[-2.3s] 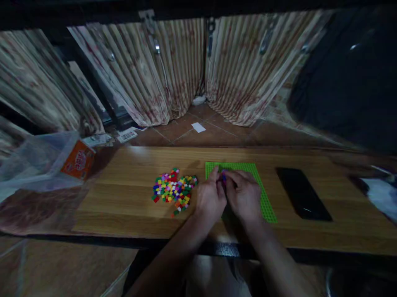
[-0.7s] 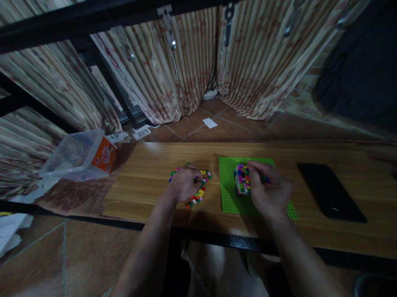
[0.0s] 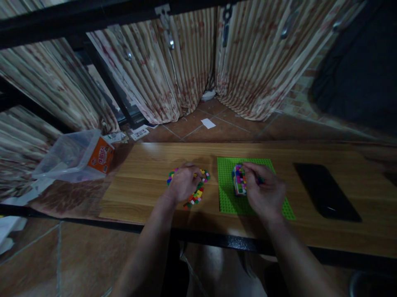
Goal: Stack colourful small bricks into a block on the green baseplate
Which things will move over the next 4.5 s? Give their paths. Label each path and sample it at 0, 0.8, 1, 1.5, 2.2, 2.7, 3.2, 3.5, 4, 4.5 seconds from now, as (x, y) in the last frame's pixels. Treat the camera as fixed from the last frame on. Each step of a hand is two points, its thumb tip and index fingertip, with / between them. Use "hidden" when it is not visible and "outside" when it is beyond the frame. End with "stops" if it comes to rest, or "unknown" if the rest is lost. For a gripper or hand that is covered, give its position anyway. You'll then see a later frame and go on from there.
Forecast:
small pale pink brick: hidden (216, 173) (222, 175) (252, 167) hidden hidden hidden hidden hidden hidden
left hand: (197, 178)/(203, 180) (217, 174)/(218, 175) (227, 179)/(222, 175) (229, 178)/(228, 176) (237, 185)/(238, 169) stops
right hand: (249, 170)/(241, 165) (232, 175)/(224, 171) (226, 181)/(216, 175) (254, 170)/(249, 167) (246, 167)/(240, 165) (249, 167)/(242, 165) (244, 169)/(238, 167) (244, 169)/(240, 161) (247, 167)/(245, 168) (246, 166)/(244, 169)

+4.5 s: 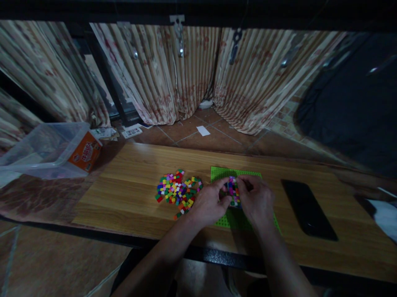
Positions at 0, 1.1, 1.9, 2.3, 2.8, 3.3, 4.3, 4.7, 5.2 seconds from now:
left hand: (229, 199)/(232, 179) (229, 199)/(234, 183) (190, 181)/(197, 174) (192, 182)/(196, 183) (194, 180)/(199, 182) (226, 188)/(228, 188) (231, 196)/(232, 177) stops
right hand: (240, 179)/(237, 181) (238, 179)/(235, 182) (239, 181)/(237, 183) (239, 180)/(236, 183) (240, 180)/(237, 181) (229, 187)/(223, 182) (239, 179)/(235, 178) (238, 178)/(234, 178) (236, 178)/(235, 178)

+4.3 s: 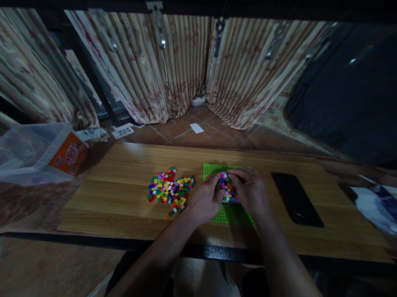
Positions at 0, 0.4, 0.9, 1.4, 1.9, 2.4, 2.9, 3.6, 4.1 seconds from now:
small dark green brick: hidden hidden hidden hidden hidden hidden (195, 187) (206, 184) (217, 180)
left hand: (223, 191)/(223, 173) (223, 191)/(224, 173) (223, 190)/(224, 174) (224, 191)/(225, 173) (190, 178)/(197, 169) (191, 184)/(197, 183) (192, 189)/(198, 187) (197, 188)/(200, 192) (217, 177)/(214, 184)
right hand: (230, 174)/(226, 173) (229, 173)/(225, 174) (227, 173)/(226, 173) (227, 175)/(226, 173) (238, 173)/(234, 171) (236, 174)/(232, 173) (243, 171)/(239, 170) (243, 170)/(240, 170) (217, 185)/(213, 178)

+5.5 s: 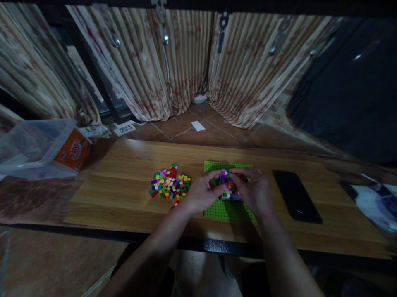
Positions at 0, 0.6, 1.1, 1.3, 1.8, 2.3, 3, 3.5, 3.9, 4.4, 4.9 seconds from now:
small pink brick: hidden hidden hidden hidden hidden hidden (202, 169) (218, 172) (219, 173) hidden hidden
left hand: (226, 187)/(224, 172) (226, 189)/(225, 173) (227, 190)/(225, 172) (228, 190)/(224, 173) (227, 190)/(226, 174) (185, 181)/(193, 179) (202, 176)/(206, 172) (219, 176)/(220, 174) (220, 176)/(222, 177) (214, 176)/(216, 174) (215, 178)/(217, 175)
right hand: (232, 174)/(229, 172) (233, 174)/(231, 176) (233, 173)/(231, 177) (233, 172)/(231, 175) (232, 172)/(230, 177) (242, 168)/(239, 171) (230, 173)/(225, 173) (219, 176)/(217, 171) (222, 176)/(217, 173) (236, 171)/(230, 168) (235, 171)/(226, 169)

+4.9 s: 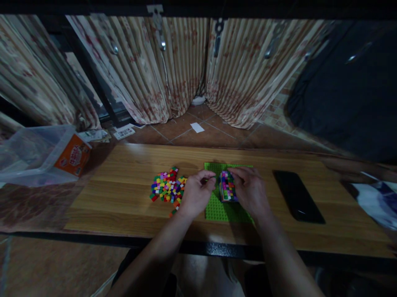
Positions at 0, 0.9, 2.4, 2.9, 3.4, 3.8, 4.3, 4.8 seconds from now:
left hand: (215, 180)/(218, 178) (221, 186)/(224, 176) (214, 180)/(216, 168) (216, 181)/(218, 167) (219, 186)/(222, 174) (220, 187)/(223, 176) (220, 187)/(223, 175) (223, 190)/(225, 174)
right hand: (235, 173)/(226, 170) (233, 171)/(231, 167) (229, 177)/(222, 172) (227, 178)/(220, 175) (237, 177)/(232, 174) (232, 174)/(232, 172) stops

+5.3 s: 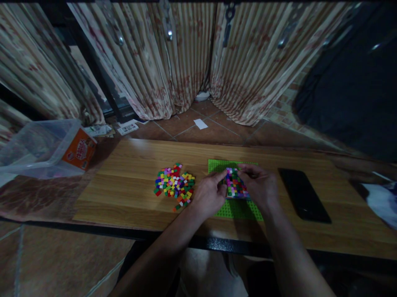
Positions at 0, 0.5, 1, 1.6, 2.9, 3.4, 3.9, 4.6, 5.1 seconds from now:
left hand: (225, 186)/(230, 171) (220, 182)/(226, 170) (192, 151)/(190, 146) (136, 239)/(130, 212) (190, 193)/(173, 171) (187, 193)/(173, 170) (191, 195)/(174, 172) (171, 192)/(164, 176) (172, 191)/(167, 177)
right hand: (237, 171)/(236, 167) (239, 170)/(236, 167) (250, 161)/(245, 160) (304, 276)/(289, 255) unknown

